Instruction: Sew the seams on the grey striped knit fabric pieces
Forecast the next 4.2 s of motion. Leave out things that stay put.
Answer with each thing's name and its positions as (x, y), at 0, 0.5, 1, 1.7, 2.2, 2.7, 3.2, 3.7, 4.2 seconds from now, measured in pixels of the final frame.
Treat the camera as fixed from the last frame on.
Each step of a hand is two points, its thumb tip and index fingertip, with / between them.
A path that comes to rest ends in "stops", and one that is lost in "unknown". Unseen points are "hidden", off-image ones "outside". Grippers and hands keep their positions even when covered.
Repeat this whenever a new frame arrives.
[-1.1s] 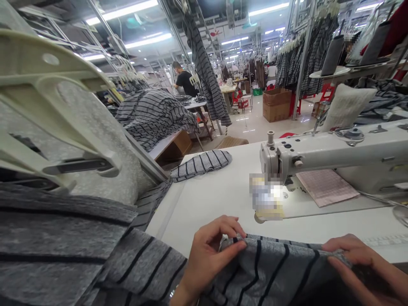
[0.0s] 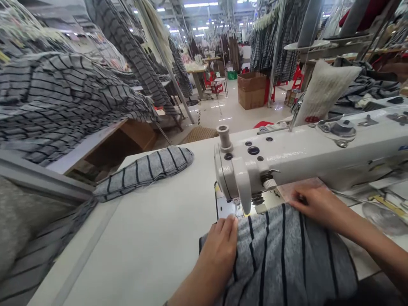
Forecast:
grey striped knit garment piece: (277, 255) (277, 242) (277, 242) (275, 243) (275, 249) (191, 237) (193, 253) (197, 250) (191, 241)
left hand: (223, 238)/(239, 222) (229, 224)/(238, 223) (227, 221)/(238, 215) (227, 219)/(237, 212) (239, 226)/(239, 210) (236, 211)/(230, 202) (254, 305)/(245, 267) (247, 285)/(255, 267) (239, 264)/(254, 252)
right hand: (292, 201)/(294, 204) (287, 189)/(293, 191) (288, 188)/(292, 191) (287, 187)/(289, 189) (290, 189)/(288, 188) (258, 289)/(247, 279) (270, 290)/(254, 275) (272, 296)/(261, 289) (270, 286)/(263, 291)

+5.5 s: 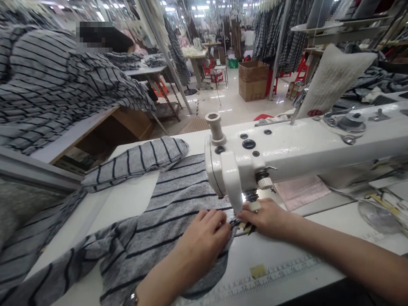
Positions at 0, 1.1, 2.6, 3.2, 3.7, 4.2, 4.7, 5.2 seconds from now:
grey striped knit garment piece: (175, 219) (172, 227) (173, 211) (170, 207) (169, 217) (178, 204) (181, 203) (177, 203)
left hand: (228, 226)/(230, 227) (232, 226)/(236, 228) (228, 218)/(239, 213) (227, 212)/(236, 208) (229, 212)/(236, 209) (220, 201)/(227, 203) (220, 208)/(229, 205) (219, 205)/(228, 206)
right hand: (246, 217)/(240, 217) (246, 216)/(239, 217) (251, 213)/(248, 216) (251, 209)/(251, 213) (250, 198)/(251, 201) (255, 203)/(254, 204) (253, 208)/(247, 211) unknown

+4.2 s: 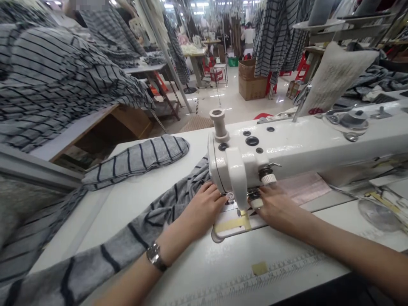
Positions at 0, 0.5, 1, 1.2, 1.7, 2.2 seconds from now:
grey striped knit garment piece: (178, 202) (182, 201) (178, 201) (178, 200) (162, 245) (191, 297)
left hand: (220, 199)/(228, 201) (221, 206)/(229, 203) (219, 203)/(228, 204) (217, 202)/(229, 199) (194, 276)/(201, 263) (200, 232)/(203, 225)
right hand: (256, 201)/(254, 202) (253, 206)/(248, 209) unknown

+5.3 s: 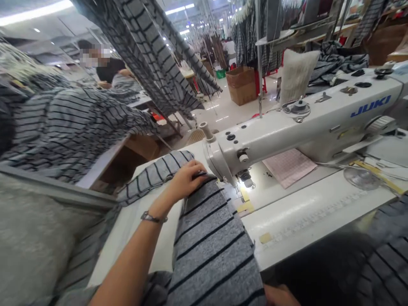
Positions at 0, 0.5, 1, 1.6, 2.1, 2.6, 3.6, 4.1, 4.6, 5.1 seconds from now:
grey striped knit garment piece: (210, 247) (212, 234) (205, 224) (204, 206) (200, 193) (201, 198) (194, 198) (215, 250) (223, 240) (218, 231)
thread snips with red handle: hidden hidden hidden (256, 211) (253, 208) (250, 205) (255, 205) (292, 257) (256, 209) (250, 217)
left hand: (207, 172)/(205, 175) (210, 172)/(211, 174) (232, 237)/(239, 218) (232, 212)/(238, 201) (228, 200)/(235, 194) (231, 201)/(236, 194) (230, 203)/(234, 199) (220, 200)/(224, 196) (220, 193)/(224, 191) (213, 194)/(214, 196)

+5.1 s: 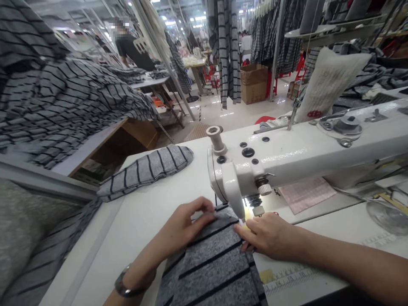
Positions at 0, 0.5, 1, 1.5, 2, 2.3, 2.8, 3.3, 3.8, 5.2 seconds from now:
grey striped knit garment piece: (210, 263) (206, 253) (206, 246) (208, 266) (209, 249) (210, 246) (209, 249) (179, 215) (154, 227) (171, 221)
thread snips with red handle: (251, 246) (254, 249) (261, 247) (270, 258) (261, 237) (262, 236) hidden hidden hidden hidden
left hand: (211, 213)/(212, 214) (228, 230)/(232, 215) (231, 226)/(239, 213) (240, 247)/(245, 240) (233, 221)/(239, 214) (230, 215)/(236, 211) (219, 232)/(224, 226) (194, 212)/(193, 196) (223, 197)/(228, 198) (236, 218)/(237, 210)
right hand: (245, 242)/(239, 229) (244, 249)/(241, 233) (246, 243)/(248, 232) (252, 257)/(255, 244) (248, 230)/(245, 222) (250, 229)/(247, 225) (259, 207)/(258, 209) (265, 209)/(260, 211) (263, 199)/(261, 201) (265, 205)/(257, 207)

